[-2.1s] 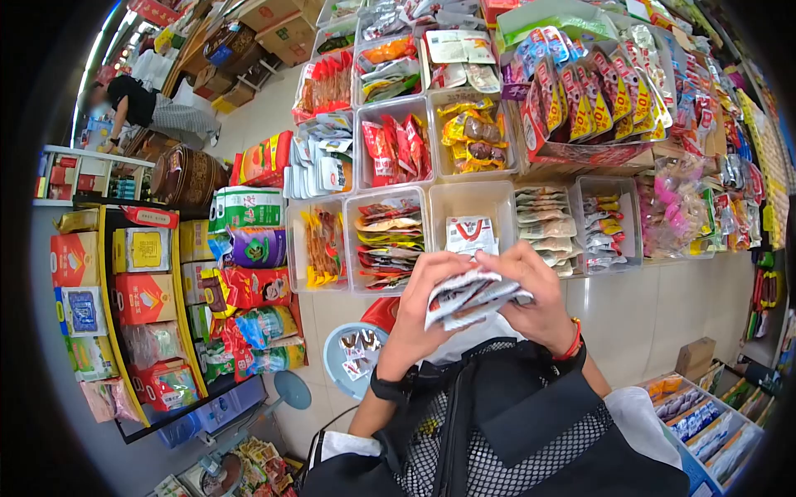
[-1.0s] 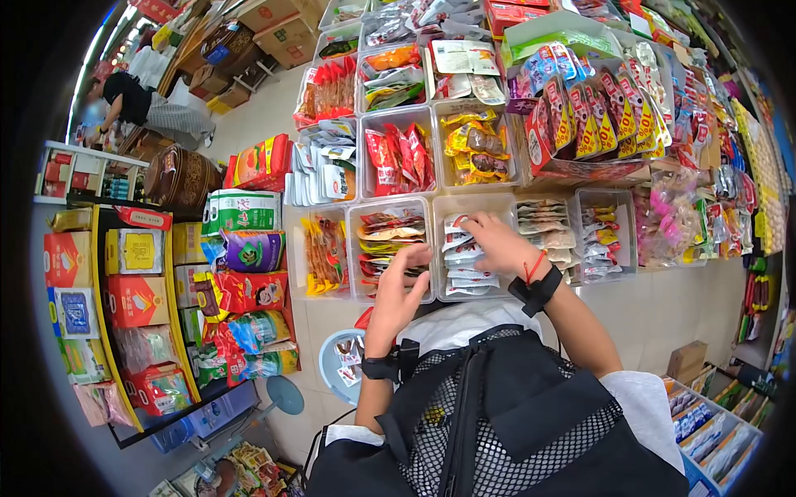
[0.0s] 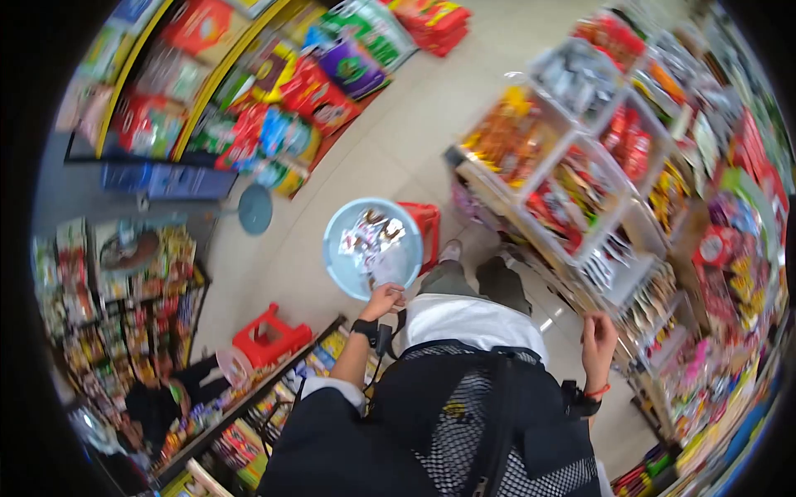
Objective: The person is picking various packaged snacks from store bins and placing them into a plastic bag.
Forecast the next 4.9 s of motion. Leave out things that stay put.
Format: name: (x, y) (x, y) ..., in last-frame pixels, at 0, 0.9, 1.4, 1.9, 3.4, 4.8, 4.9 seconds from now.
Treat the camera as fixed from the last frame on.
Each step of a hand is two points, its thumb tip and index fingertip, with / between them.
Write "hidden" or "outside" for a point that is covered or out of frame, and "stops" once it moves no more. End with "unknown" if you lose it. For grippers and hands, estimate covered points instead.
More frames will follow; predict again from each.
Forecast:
bunch of white and silver snack packets: (373, 230) (377, 222) (390, 239) (392, 229) (595, 324) (651, 314) (649, 310)
left hand: (399, 295)/(402, 290) (392, 257)/(386, 237) (382, 237)/(377, 233) (384, 222)/(377, 220) (584, 318)/(571, 299) (655, 300)/(650, 296) (658, 294)/(651, 291)
right hand: (589, 320)/(584, 318) (518, 421)/(513, 424) (511, 426)/(507, 429) (509, 433)/(504, 435) (598, 340)/(606, 329) (665, 332)/(683, 309) (663, 325)/(675, 317)

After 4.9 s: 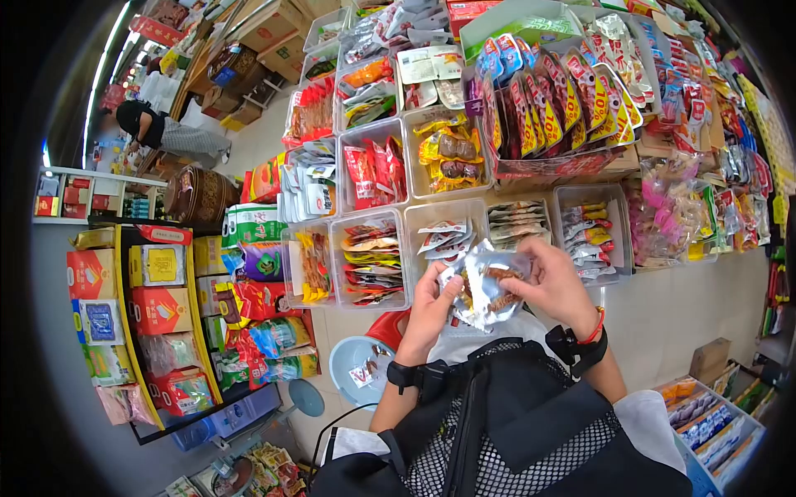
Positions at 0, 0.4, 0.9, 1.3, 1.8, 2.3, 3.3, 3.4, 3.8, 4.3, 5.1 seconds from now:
bunch of white and silver snack packets: (485, 286) (477, 249) (456, 240) (454, 240) (448, 248) (438, 259) (463, 236) (458, 238) (453, 271) (457, 229) (446, 235)
left hand: (460, 276)/(457, 278) (431, 250)/(432, 252) (410, 246)/(410, 245) (410, 269)/(409, 263) (402, 269)/(403, 260) (382, 260)/(392, 216) (449, 266)/(423, 253) (457, 264)/(427, 239) (441, 281)/(435, 265) (396, 286)/(387, 278) (433, 266)/(423, 253)
right hand: (508, 284)/(521, 258) (524, 251)/(506, 254) (454, 244)/(455, 249) (455, 244)/(458, 246) (445, 251)/(453, 249) (463, 248)/(463, 229) (487, 230)/(480, 200) (480, 235)/(475, 207) (462, 274)/(448, 239) (458, 236)/(453, 223) (463, 285)/(463, 272)

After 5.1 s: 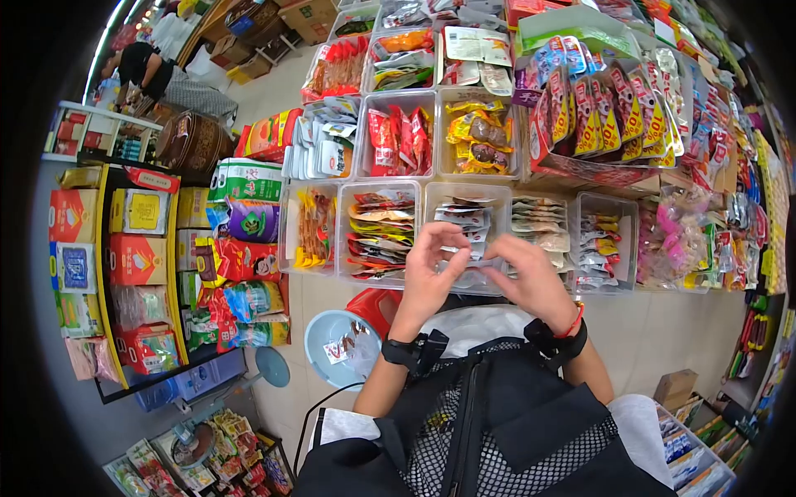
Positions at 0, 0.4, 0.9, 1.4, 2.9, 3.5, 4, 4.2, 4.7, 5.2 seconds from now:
bunch of white snack packets with red print: (337, 350) (337, 350) (337, 350) (337, 350) (337, 350) (337, 350) (342, 348) (351, 346) (357, 369) (347, 369)
left hand: (464, 247)/(455, 232) (364, 281)/(367, 279) (340, 334)/(347, 335) (352, 366)/(339, 360) (347, 390)/(346, 383) (251, 380)/(252, 377) (345, 351)/(327, 337) (355, 351)/(340, 341) (356, 366)/(352, 363) (344, 367)/(343, 364)
right hand: (489, 272)/(492, 258) (489, 262)/(485, 231) (477, 304)/(468, 305) (445, 357)/(446, 349) (423, 415)/(422, 411) (491, 472)/(490, 471) (401, 416)/(400, 410) (386, 413)/(385, 406) (402, 384)/(404, 381) (384, 369)/(386, 369)

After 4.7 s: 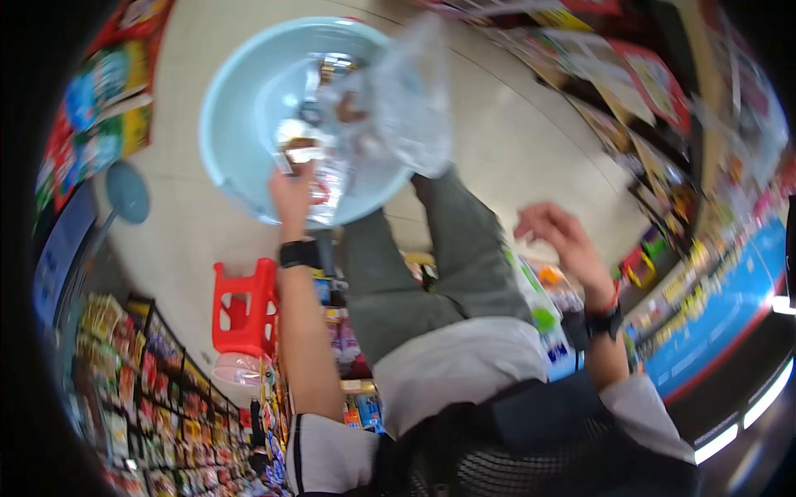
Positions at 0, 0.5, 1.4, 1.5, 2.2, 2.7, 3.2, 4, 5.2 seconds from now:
bunch of white snack packets with red print: (307, 168) (285, 168) (305, 175) (303, 181) (583, 402) (709, 382) (743, 320) hidden (773, 147)
left hand: (312, 161)/(299, 153) (285, 163)/(278, 157) (296, 171)/(291, 167) (287, 178)/(284, 172) (397, 496)/(369, 467) (699, 437)/(731, 401) (745, 368)/(766, 317) unknown
right hand: (536, 225)/(522, 216) (547, 191)/(531, 188) (311, 175)/(332, 155) (304, 184)/(324, 152) (607, 460)/(642, 418) (719, 420)/(750, 382) (755, 347)/(768, 317) unknown

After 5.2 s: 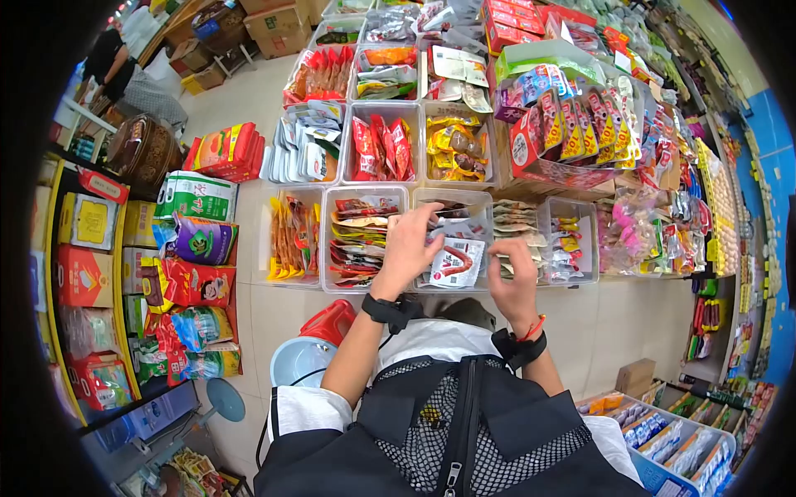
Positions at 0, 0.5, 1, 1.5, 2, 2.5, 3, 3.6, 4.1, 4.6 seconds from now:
clear plastic bag: (330, 375) (330, 375) (330, 375) (330, 375) (330, 375) (339, 373) (328, 405) (311, 404) (309, 398) (317, 398)
small brown and gold snack packet: (316, 352) (316, 352) (316, 352) (316, 352) (316, 352) (316, 352) (315, 360) (320, 377) (326, 395) hidden
left hand: (441, 238)/(442, 209) (391, 352)/(392, 351) (395, 423)/(395, 418) outside (216, 465)/(214, 460) (344, 391)/(344, 391) (330, 436)/(330, 437) (316, 426)/(316, 426) (328, 411)/(328, 412) (336, 413)/(333, 414)
right hand: (497, 258)/(496, 251) (512, 356)/(510, 351) (444, 413)/(441, 407) (348, 469)/(341, 462) (337, 434)/(336, 429) (336, 370)/(336, 364) (314, 357)/(307, 352) (332, 363)/(328, 359) (324, 396)/(322, 391) (322, 400)/(314, 394)

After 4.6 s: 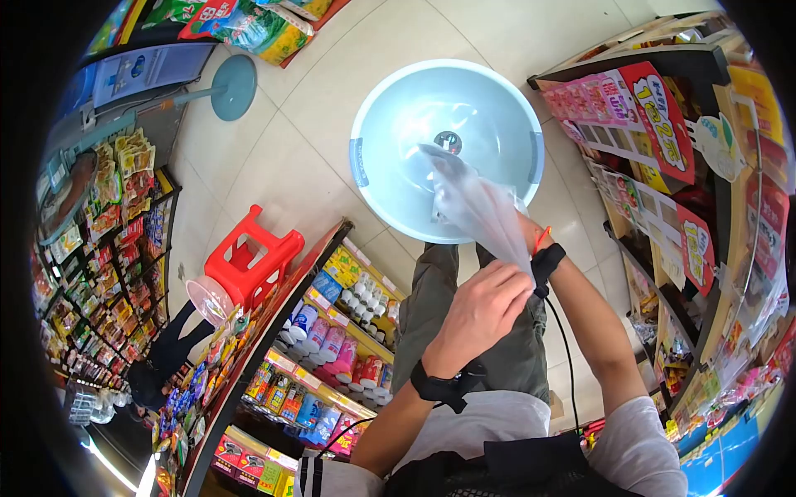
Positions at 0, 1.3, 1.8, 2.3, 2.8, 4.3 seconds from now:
clear plastic bag: (481, 209) (489, 175) (461, 178) (467, 191) (478, 191) (532, 220)
silver packets of brown snacks: hidden (456, 174) (449, 150) (462, 151) (498, 160) (549, 185)
left hand: (528, 290)/(524, 287) (441, 180)/(432, 170) (414, 184)/(409, 162) (451, 198)/(438, 181) (454, 182)/(439, 162) (512, 176)/(510, 177)
right hand: (466, 212)/(456, 186) (476, 174)/(475, 161) (463, 183)/(469, 177) (469, 203)/(475, 197) (495, 205)/(499, 193) (539, 203)/(544, 194)

